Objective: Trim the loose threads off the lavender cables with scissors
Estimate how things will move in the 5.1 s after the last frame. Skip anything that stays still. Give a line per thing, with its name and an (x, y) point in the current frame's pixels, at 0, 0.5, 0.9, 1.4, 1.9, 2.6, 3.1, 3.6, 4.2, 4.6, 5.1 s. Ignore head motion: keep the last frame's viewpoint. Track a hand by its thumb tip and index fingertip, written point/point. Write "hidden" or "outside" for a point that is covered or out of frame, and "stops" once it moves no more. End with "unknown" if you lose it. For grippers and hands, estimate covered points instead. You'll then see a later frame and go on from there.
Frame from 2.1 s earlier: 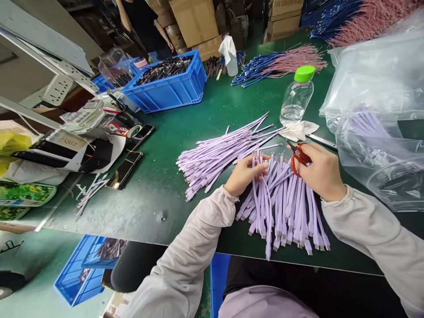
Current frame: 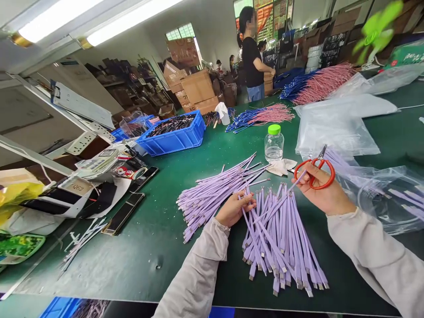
red-handled scissors: (315, 170) (290, 184) (289, 189) (260, 219) (258, 221) (256, 222) (277, 197) (277, 194) (271, 201) stops
small bunch of lavender cables: (253, 228) (256, 226) (253, 221) (251, 224) (251, 221) (244, 222) (250, 223) (250, 225) (250, 225) (249, 224) (245, 217)
left hand: (254, 195)/(252, 195) (259, 198)/(256, 200) (256, 198)/(254, 198) (251, 197)/(251, 198) (252, 204)/(251, 197) (246, 203)/(247, 197) (258, 201)/(255, 200) (259, 203)/(257, 199) (258, 201)/(256, 200) (255, 198)/(254, 200) (248, 194)/(248, 196)
right hand: (304, 166)/(309, 172) (281, 182)/(283, 186) (283, 184)/(282, 184) (264, 219)/(259, 219) (262, 222)/(259, 221) (261, 224)/(256, 223) (266, 195)/(261, 190) (269, 191)/(264, 184) (266, 200)/(257, 191) (266, 202)/(256, 194) (258, 210)/(264, 217)

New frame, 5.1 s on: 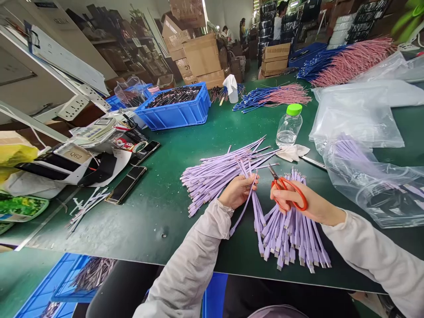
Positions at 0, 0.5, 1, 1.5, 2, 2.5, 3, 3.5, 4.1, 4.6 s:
red-handled scissors: (285, 188) (281, 194) (283, 184) (278, 183) (283, 182) (288, 178) (288, 179) (288, 181) (279, 188) (278, 182)
left hand: (259, 177)/(258, 179) (261, 179)/(258, 180) (264, 180)/(261, 178) (263, 180)/(259, 180) (264, 181)/(261, 180) (267, 184)/(263, 183) (269, 185)/(264, 184) (267, 184)/(264, 182) (269, 186)/(266, 184) (266, 183)/(263, 174)
right hand: (271, 193)/(275, 200) (271, 198)/(275, 207) (279, 186)/(279, 186) (285, 184)/(280, 179) (284, 181)/(281, 179) (282, 177)/(275, 166) (283, 176)/(277, 168) (285, 177)/(277, 169) (276, 186)/(267, 178) (287, 182)/(280, 177)

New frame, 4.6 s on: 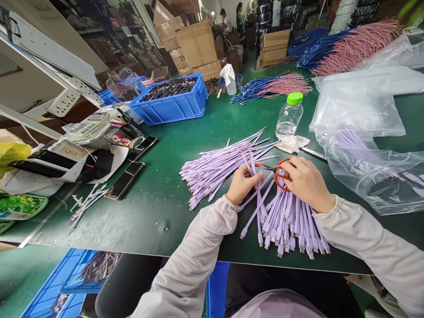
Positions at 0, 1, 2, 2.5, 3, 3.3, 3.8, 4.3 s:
red-handled scissors: (278, 173) (278, 173) (280, 186) (279, 185) (289, 168) stops
left hand: (266, 175)/(263, 166) (265, 173)/(258, 166) (263, 172)/(262, 167) (265, 173)/(263, 165) (266, 173)/(267, 172) (266, 174)/(268, 173) (268, 175)/(269, 175) (266, 172)/(268, 170)
right hand: (287, 173)/(280, 169) (284, 174)/(279, 170) (270, 189)/(279, 197) (267, 189)/(277, 197) (279, 170)/(274, 160) stops

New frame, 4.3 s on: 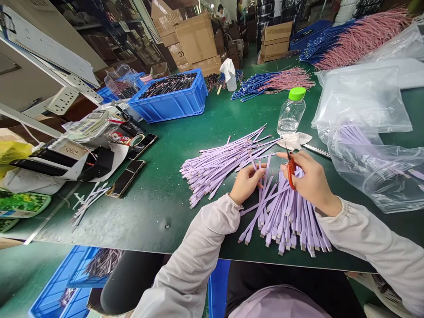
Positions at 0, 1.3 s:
red-handled scissors: (291, 168) (280, 169)

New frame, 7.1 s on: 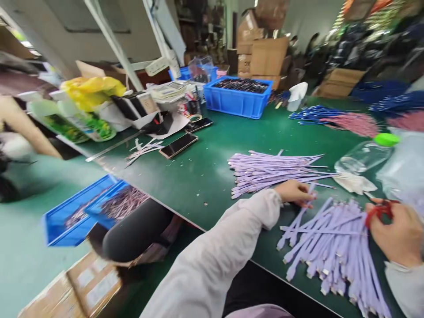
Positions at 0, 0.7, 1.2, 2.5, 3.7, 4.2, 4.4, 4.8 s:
red-handled scissors: hidden (337, 209) (336, 208) (337, 208) (334, 213) (313, 222) stops
small bunch of lavender cables: (298, 219) (306, 214) (304, 212) (307, 213) hidden hidden hidden hidden
thick bundle of lavender cables: hidden hidden hidden hidden hidden (269, 161) (276, 152) (269, 121)
left hand: (320, 200)/(319, 201) (326, 200)/(317, 202) (325, 194)/(319, 196) (329, 197)/(321, 197) (306, 186)/(309, 177) (271, 168)/(267, 160) (268, 160)/(266, 158) (267, 134)/(265, 133)

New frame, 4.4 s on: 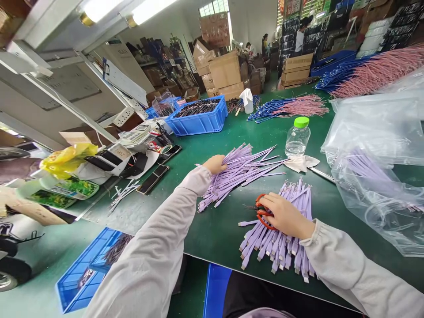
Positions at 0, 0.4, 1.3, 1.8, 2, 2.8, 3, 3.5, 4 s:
red-handled scissors: (263, 211) (262, 210) (262, 209) (262, 210) (263, 210) (267, 210) (265, 214) (268, 208) (285, 192)
thick bundle of lavender cables: (232, 157) (211, 137) (190, 161) (192, 166) (179, 154) (240, 174) (238, 172) (248, 189) (253, 198)
left hand: (227, 167)/(225, 165) (212, 148)/(212, 147) (196, 152)/(198, 156) (194, 154)/(198, 157) (171, 136)/(179, 141) (232, 154)/(236, 160) (229, 152)/(234, 158) (260, 174)/(260, 176) (268, 184)/(264, 184)
right hand: (264, 211)/(260, 210) (264, 211)/(259, 209) (264, 211)/(258, 208) (264, 211)/(258, 208) (264, 211)/(258, 208) (262, 211)/(268, 213) (258, 213)/(264, 218) (258, 209)/(267, 215) (273, 195)/(272, 194)

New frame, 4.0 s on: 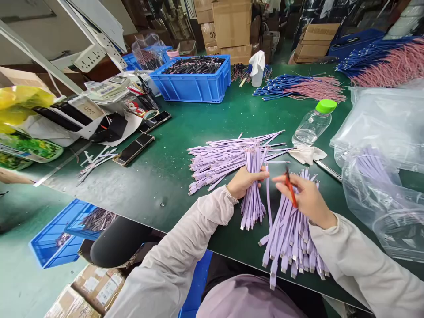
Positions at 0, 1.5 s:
red-handled scissors: (290, 185) (292, 205)
right hand: (277, 187)/(274, 185) (281, 205)/(290, 209)

